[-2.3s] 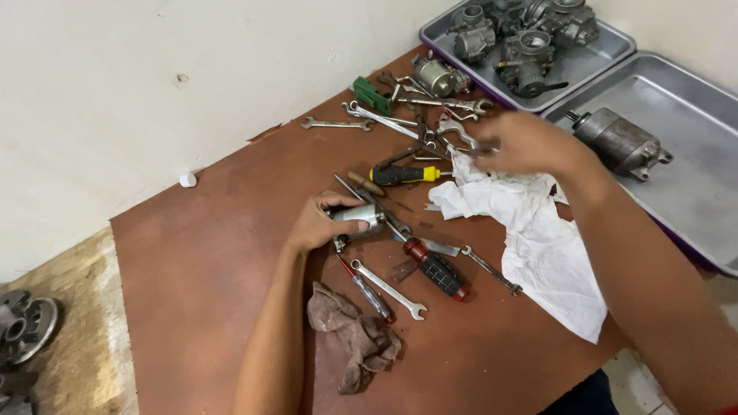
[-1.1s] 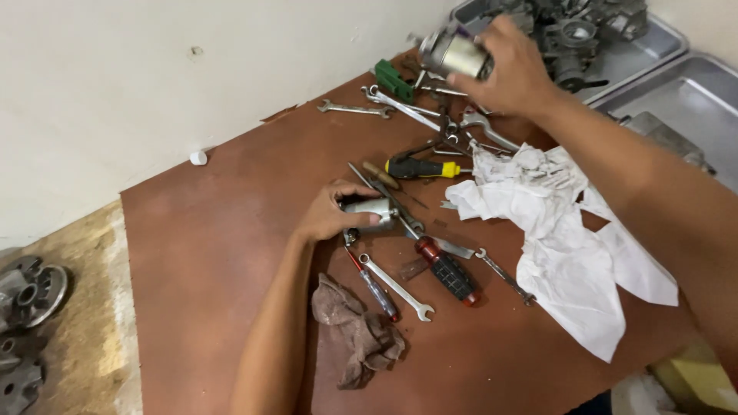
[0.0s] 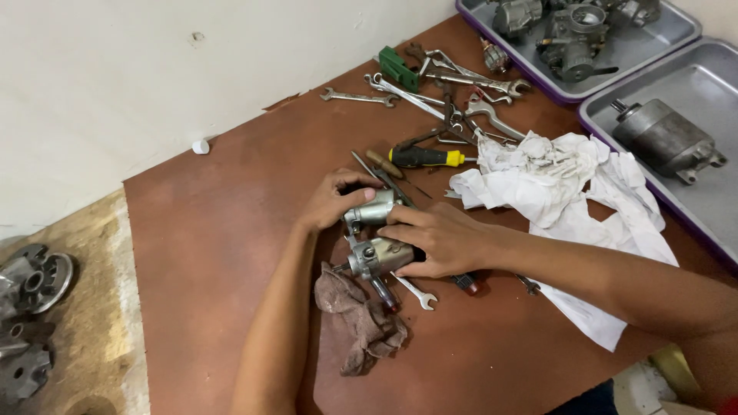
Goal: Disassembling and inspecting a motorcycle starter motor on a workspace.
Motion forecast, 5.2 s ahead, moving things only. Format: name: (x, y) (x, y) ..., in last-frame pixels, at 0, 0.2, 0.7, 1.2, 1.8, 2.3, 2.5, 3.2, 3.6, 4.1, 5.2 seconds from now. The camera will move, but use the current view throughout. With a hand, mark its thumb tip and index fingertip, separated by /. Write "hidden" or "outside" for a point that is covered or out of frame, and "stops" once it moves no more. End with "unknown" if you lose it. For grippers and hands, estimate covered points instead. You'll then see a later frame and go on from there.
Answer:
brass-and-black starter motor: (382, 256) (384, 255) (384, 251) (384, 251) (394, 252) stops
small open-end wrench: hidden hidden (430, 221) (426, 214) (427, 222) (421, 215) (422, 213) (422, 215) (439, 244) (427, 166) (399, 169)
left hand: (373, 196)/(378, 184) (372, 202)/(377, 183) (358, 193)/(371, 172) (408, 253)/(389, 184) (402, 278)/(405, 191) (402, 279)/(399, 194) (403, 278)/(404, 192) (401, 280)/(393, 186) stops
right hand: (405, 276)/(384, 232) (411, 273)/(388, 229) (452, 222)/(440, 214) (441, 218)/(438, 215) (439, 231)/(432, 221) (414, 224)/(408, 224) (426, 217)/(418, 217) (419, 220)/(418, 219) (449, 256)/(436, 254) (418, 176)/(417, 177) (396, 176)/(394, 177)

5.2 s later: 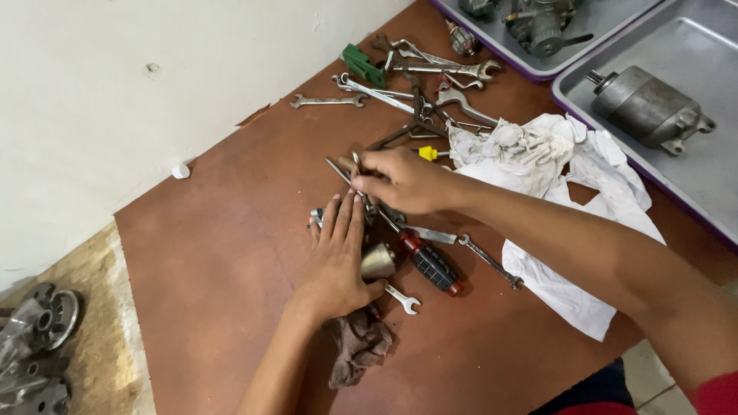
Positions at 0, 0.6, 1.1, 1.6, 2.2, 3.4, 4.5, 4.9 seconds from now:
small open-end wrench: (360, 175) (379, 206) (389, 233) (401, 229) (398, 225) (411, 250) (423, 229) (425, 224)
left hand: (379, 287)/(357, 194) (381, 285)/(359, 197) (380, 287)/(358, 193) (383, 285)/(358, 195) (381, 287)/(358, 197) (386, 276)/(358, 193) (392, 280)/(364, 196) (388, 278)/(372, 212)
right hand: (356, 184)/(358, 184) (375, 211)/(379, 215) (388, 249)/(390, 243) (406, 234)/(402, 234) (399, 238)/(397, 237) (412, 264)/(402, 254) (422, 240)/(409, 234) (425, 234)/(413, 227)

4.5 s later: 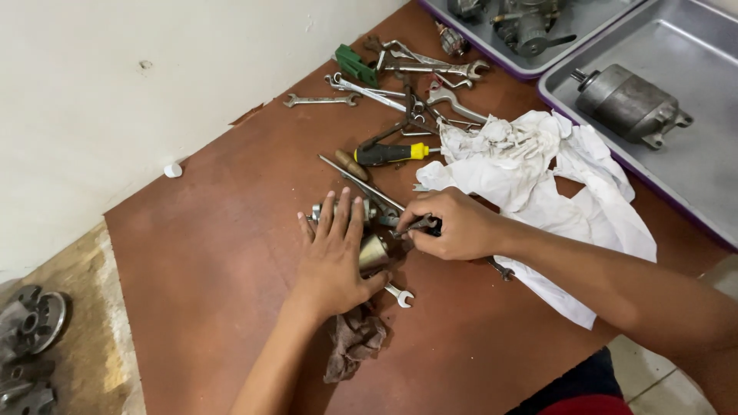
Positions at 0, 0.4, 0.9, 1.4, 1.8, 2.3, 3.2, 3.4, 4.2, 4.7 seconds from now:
small open-end wrench: (415, 226) (416, 221) (418, 212) (419, 208) (417, 207) (392, 193) (395, 217) (393, 220) (393, 248) (394, 266)
left hand: (385, 277)/(357, 194) (381, 275)/(365, 210) (377, 274)/(364, 225) (380, 272)/(364, 225) (382, 276)/(363, 226) (382, 275)/(377, 233) (384, 283)/(381, 243) stops
right hand: (414, 236)/(401, 231) (417, 231)/(405, 224) (413, 220)/(409, 221) (413, 210)/(408, 213) (413, 217)/(407, 216) (387, 174)/(391, 186) (384, 195)/(391, 204) (383, 201)/(387, 209) (404, 274)/(398, 270) (409, 301)/(410, 295)

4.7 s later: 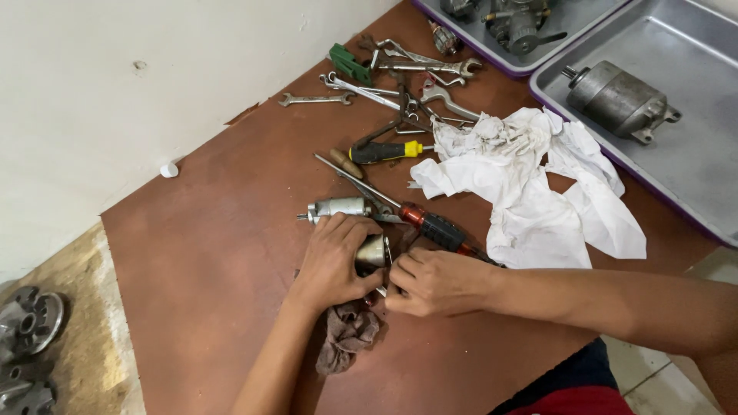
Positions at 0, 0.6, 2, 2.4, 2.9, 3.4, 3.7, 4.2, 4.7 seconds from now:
brass-and-black starter motor: (367, 252) (369, 254) (363, 240) (357, 231) (356, 235) stops
small open-end wrench: (389, 258) (409, 225) (409, 218) (407, 220) (406, 225) (402, 229) stops
left hand: (376, 272)/(377, 233) (377, 275)/(384, 231) (381, 254)/(364, 217) (371, 243)/(348, 210) (371, 246)/(347, 212) (373, 249)/(350, 216) stops
right hand: (403, 292)/(405, 286) (406, 239)/(407, 229) (421, 219)/(406, 209) (414, 224)/(401, 220) (409, 233)/(396, 228) (410, 236)/(399, 230) stops

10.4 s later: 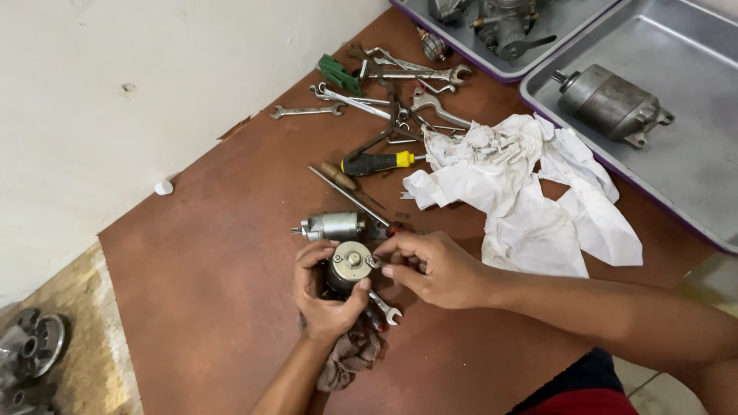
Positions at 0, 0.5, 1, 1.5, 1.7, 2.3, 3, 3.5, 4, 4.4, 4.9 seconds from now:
brass-and-black starter motor: (348, 266) (352, 268) (352, 265) (356, 267) (357, 269) (358, 272) (360, 276) (362, 279) (366, 277) (368, 280) (368, 270)
small open-end wrench: (387, 264) (388, 263) (395, 256) (410, 293) (407, 294) (412, 284) (401, 281) (397, 280) (399, 278) (399, 264) (401, 249)
large red-and-black screwdriver: (399, 233) (399, 233) (399, 233) (399, 233) (399, 233) (399, 233) (399, 233) (413, 216) (415, 207) stops
left hand: (366, 279)/(331, 252) (372, 280)/(334, 254) (370, 277)/(334, 252) (372, 280)/(336, 253) (376, 284)/(340, 255) (375, 287)/(341, 257) (374, 292)/(346, 259) (378, 297)/(356, 259) (380, 296)/(365, 258) (382, 300)/(370, 259) (381, 287)/(362, 253)
right hand: (387, 274)/(379, 256) (389, 271)/(382, 259) (399, 264)/(390, 253) (392, 265)/(393, 285) (391, 267)/(390, 284) (392, 269)/(391, 285) (392, 275)/(401, 289) (399, 281)/(405, 291) (403, 279)/(407, 280) (404, 279)/(409, 283) (411, 253)/(403, 247)

